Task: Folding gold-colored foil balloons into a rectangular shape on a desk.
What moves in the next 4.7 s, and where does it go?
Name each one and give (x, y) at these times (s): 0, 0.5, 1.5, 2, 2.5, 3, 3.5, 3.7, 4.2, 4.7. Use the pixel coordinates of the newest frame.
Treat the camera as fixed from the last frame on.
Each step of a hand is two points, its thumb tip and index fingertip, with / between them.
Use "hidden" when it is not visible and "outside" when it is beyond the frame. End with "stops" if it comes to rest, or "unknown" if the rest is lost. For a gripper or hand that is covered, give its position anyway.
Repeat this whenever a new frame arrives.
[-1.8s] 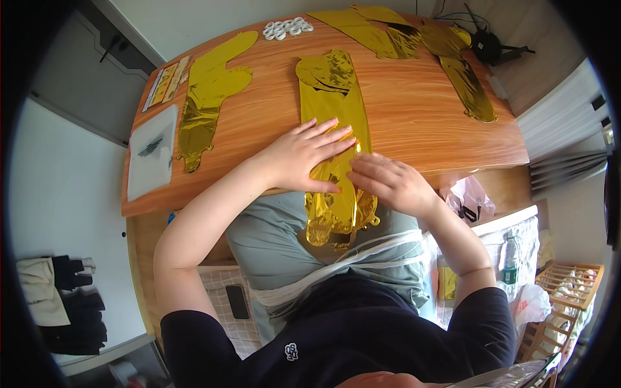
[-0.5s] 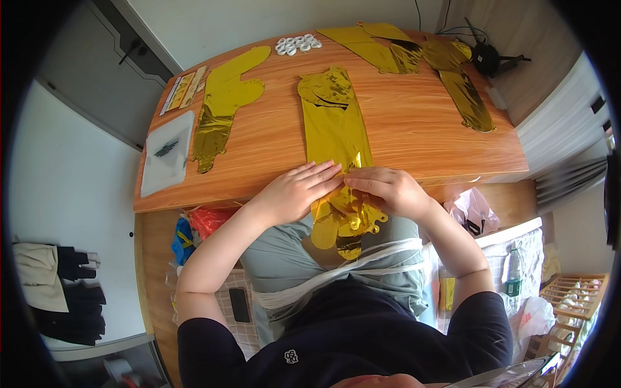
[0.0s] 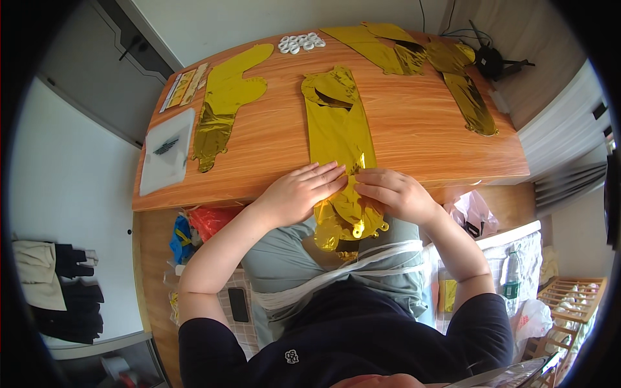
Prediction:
gold foil balloon with red dots: (342, 159) (342, 158) (338, 124) (332, 128) (339, 160) (340, 159) (340, 160) (340, 159) (340, 147) (337, 125)
left hand: (315, 195)/(342, 177) (313, 197)/(342, 177) (323, 172)/(300, 132) (329, 184)/(302, 135) (327, 200)/(344, 182) (329, 198)/(344, 183) (330, 198)/(344, 184) (329, 200)/(344, 183) (327, 193)/(339, 170) (320, 169)/(306, 134)
right hand: (371, 200)/(358, 186) (370, 203)/(356, 189) (358, 159)/(363, 149) (367, 174)/(362, 151) (372, 204)/(356, 182) (378, 197)/(359, 179) (372, 200)/(353, 184) (372, 200)/(354, 186) (375, 173)/(361, 159) (355, 155)/(356, 146)

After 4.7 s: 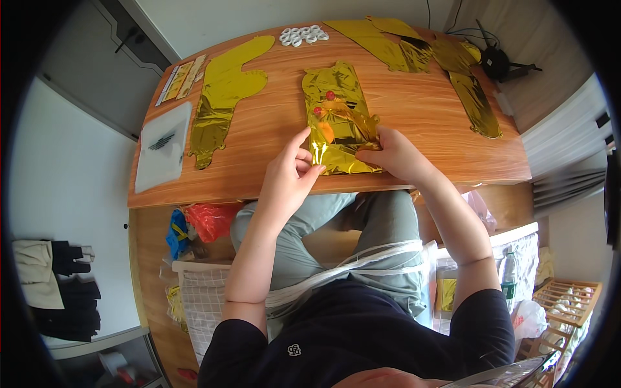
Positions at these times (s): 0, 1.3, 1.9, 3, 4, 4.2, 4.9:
gold foil balloon with red dots: (341, 122) (338, 123) (338, 124) (340, 122) (340, 123) (341, 124) (356, 150)
left hand: (321, 168)/(308, 131) (318, 171)/(303, 159) (323, 199)/(323, 184) (358, 204)/(350, 173) (366, 201)/(359, 172) (359, 199)/(359, 173) (322, 220)/(332, 217)
right hand: (358, 154)/(359, 145) (357, 154)/(360, 143) (357, 154)/(361, 143) (368, 157)/(367, 133) (381, 188)/(379, 176) (381, 191)/(379, 182) (391, 221)/(390, 222)

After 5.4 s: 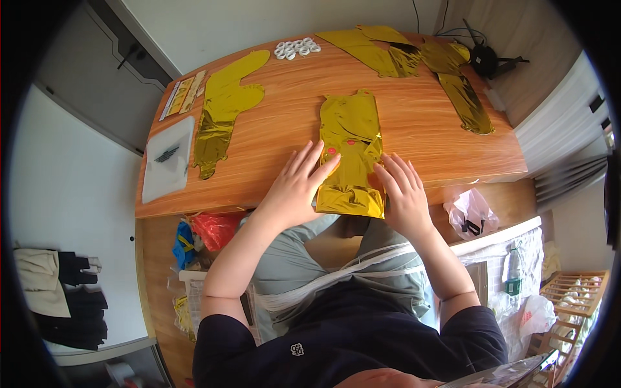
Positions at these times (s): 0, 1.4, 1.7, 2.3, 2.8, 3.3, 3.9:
gold foil balloon with red dots: (351, 155) (355, 161) (354, 163) (354, 166) stops
left hand: (330, 208)/(338, 156) (323, 196)/(341, 167) (323, 194)/(340, 170) (321, 192)/(338, 174) (322, 195)/(339, 175) (324, 189)/(340, 174) (325, 191)/(339, 176)
right hand: (382, 194)/(377, 165) (385, 191)/(376, 173) (390, 194)/(375, 173) (381, 190)/(375, 177) (380, 189)/(371, 175) (374, 194)/(364, 175) (374, 192)/(363, 178)

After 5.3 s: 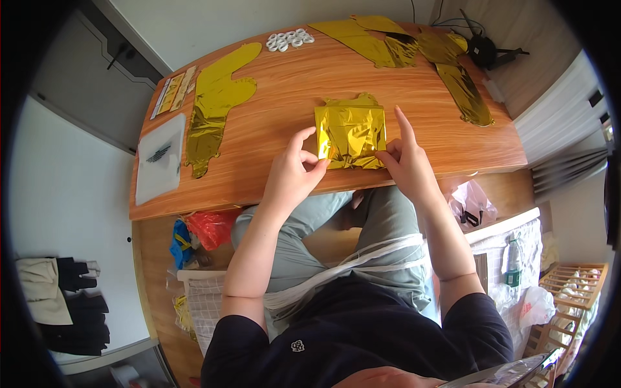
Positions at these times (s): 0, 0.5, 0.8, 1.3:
left hand: (327, 163)/(312, 132) (359, 191)/(353, 154) (360, 197)/(350, 156) (356, 195)/(347, 152)
right hand: (380, 153)/(400, 109) (379, 153)/(392, 109) (380, 153)/(392, 109) (375, 184)/(373, 167)

